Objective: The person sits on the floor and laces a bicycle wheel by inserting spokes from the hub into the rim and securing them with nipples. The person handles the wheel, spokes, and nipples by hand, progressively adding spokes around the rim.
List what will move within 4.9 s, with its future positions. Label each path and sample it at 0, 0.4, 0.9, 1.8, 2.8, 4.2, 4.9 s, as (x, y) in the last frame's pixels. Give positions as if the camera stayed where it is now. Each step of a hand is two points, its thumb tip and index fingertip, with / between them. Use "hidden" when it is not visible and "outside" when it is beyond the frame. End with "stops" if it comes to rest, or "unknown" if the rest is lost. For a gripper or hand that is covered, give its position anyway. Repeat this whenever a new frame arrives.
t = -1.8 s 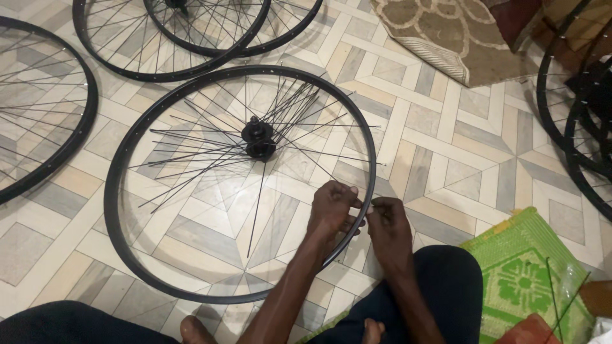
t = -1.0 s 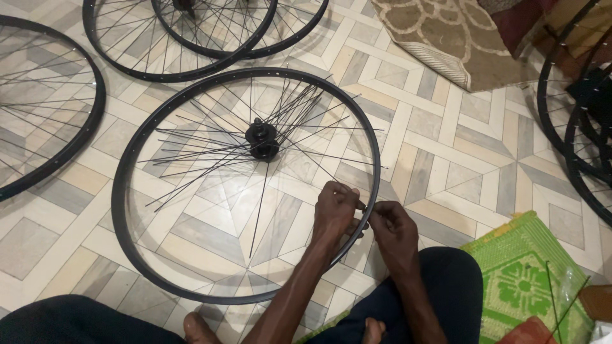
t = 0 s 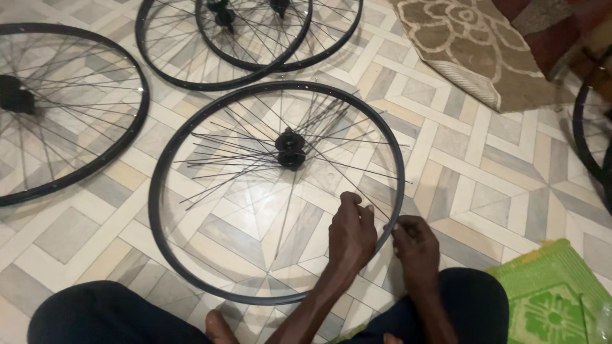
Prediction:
left hand: (369, 203)/(360, 199) (285, 177)/(285, 177) (267, 163)/(263, 147) (322, 214)/(310, 195) (377, 200)/(374, 204) (379, 205)/(374, 212) (390, 221)/(390, 208)
right hand: (395, 229)/(395, 223) (394, 228)/(396, 220) (394, 231)/(395, 222) (394, 226)/(394, 219) (423, 226)/(417, 219) (403, 233)/(403, 224) (397, 231)/(395, 224)

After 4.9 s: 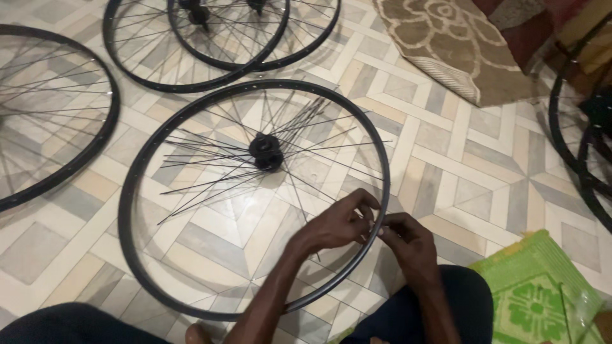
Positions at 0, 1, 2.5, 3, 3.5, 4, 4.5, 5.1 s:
left hand: (374, 221)/(374, 207) (370, 218)/(373, 191) (346, 226)/(345, 242) (349, 204)/(348, 213) (357, 206)/(352, 215) (358, 206)/(353, 216) (357, 204)/(352, 214) (360, 211)/(353, 219)
right hand: (381, 231)/(379, 223) (378, 230)/(377, 225) (383, 221)/(385, 205) (402, 233)/(394, 223) (396, 225)/(390, 220) (382, 229)/(387, 220) (377, 239)/(382, 234) (380, 237)/(385, 227)

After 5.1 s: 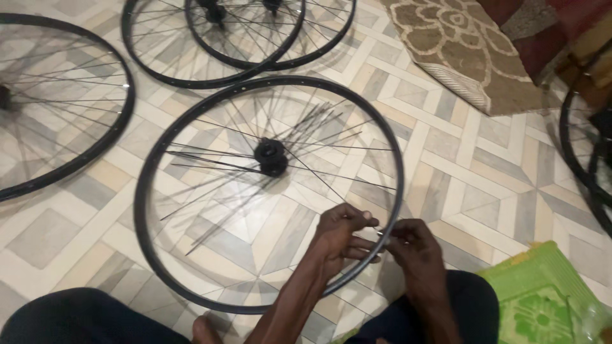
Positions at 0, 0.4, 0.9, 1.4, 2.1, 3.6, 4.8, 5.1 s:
partly laced black bicycle wheel: (271, 164) (276, 170) (279, 170) (280, 175) (283, 179) (278, 174) stops
left hand: (369, 213)/(362, 220) (378, 222)/(372, 228) (379, 223)/(376, 229) (229, 119)/(189, 102) (189, 126)/(189, 123) (383, 232)/(386, 230) (377, 233)/(386, 230) (390, 236)/(391, 216)
right hand: (388, 240)/(393, 230) (393, 248)/(380, 231) (401, 251)/(389, 234) (413, 267)/(399, 253) (417, 273)/(406, 258) (393, 249)/(393, 245) (393, 248)/(394, 242) (393, 250)/(397, 238)

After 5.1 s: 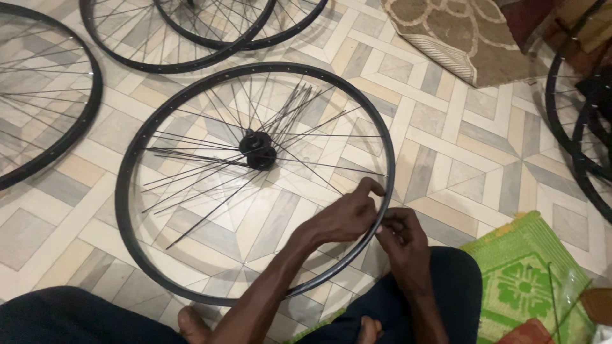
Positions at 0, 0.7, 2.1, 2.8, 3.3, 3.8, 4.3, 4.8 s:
left hand: (375, 215)/(376, 194) (370, 209)/(379, 183) (224, 172)/(236, 153) (279, 183)/(282, 181) (250, 181)/(262, 185) (241, 193)/(248, 185) (307, 203)/(295, 181) (361, 223)/(360, 216)
right hand: (379, 228)/(383, 217) (378, 227)/(380, 221) (378, 227)/(379, 222) (383, 214)/(378, 219) (387, 201)/(385, 195) (387, 199)/(386, 192) (389, 199)/(387, 188) (390, 201)/(384, 187)

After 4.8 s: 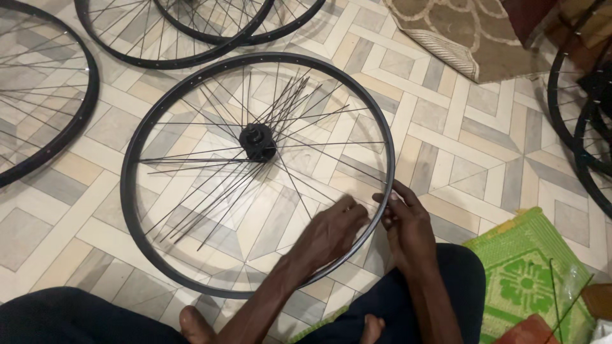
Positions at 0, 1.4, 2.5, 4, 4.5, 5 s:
left hand: (364, 220)/(363, 213) (370, 205)/(369, 201) (369, 205)/(363, 200) (371, 203)/(378, 181) (367, 213)/(375, 180) (365, 217)/(372, 186)
right hand: (392, 198)/(386, 184) (389, 220)/(390, 212) (382, 221)/(382, 214) (375, 222)/(378, 214) stops

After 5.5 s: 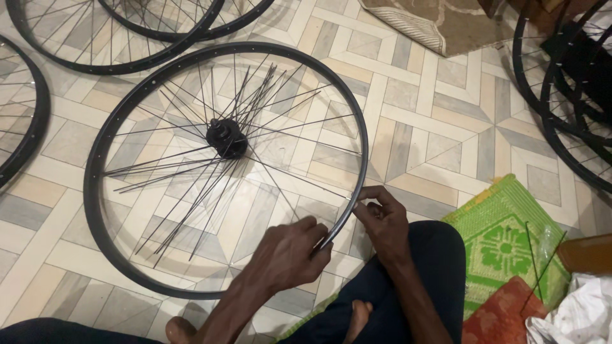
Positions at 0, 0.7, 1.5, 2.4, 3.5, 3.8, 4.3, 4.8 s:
left hand: (325, 249)/(319, 244) (346, 200)/(347, 206) (344, 195)/(349, 184) (342, 193)/(343, 182) (357, 196)/(348, 200) (359, 194)/(349, 202) (357, 203)/(353, 203) (363, 195)/(349, 203)
right hand: (354, 205)/(356, 200) (376, 198)/(373, 193) (362, 214)/(365, 208) (359, 208)/(358, 204) (369, 211)/(368, 201) (366, 211)/(366, 200) stops

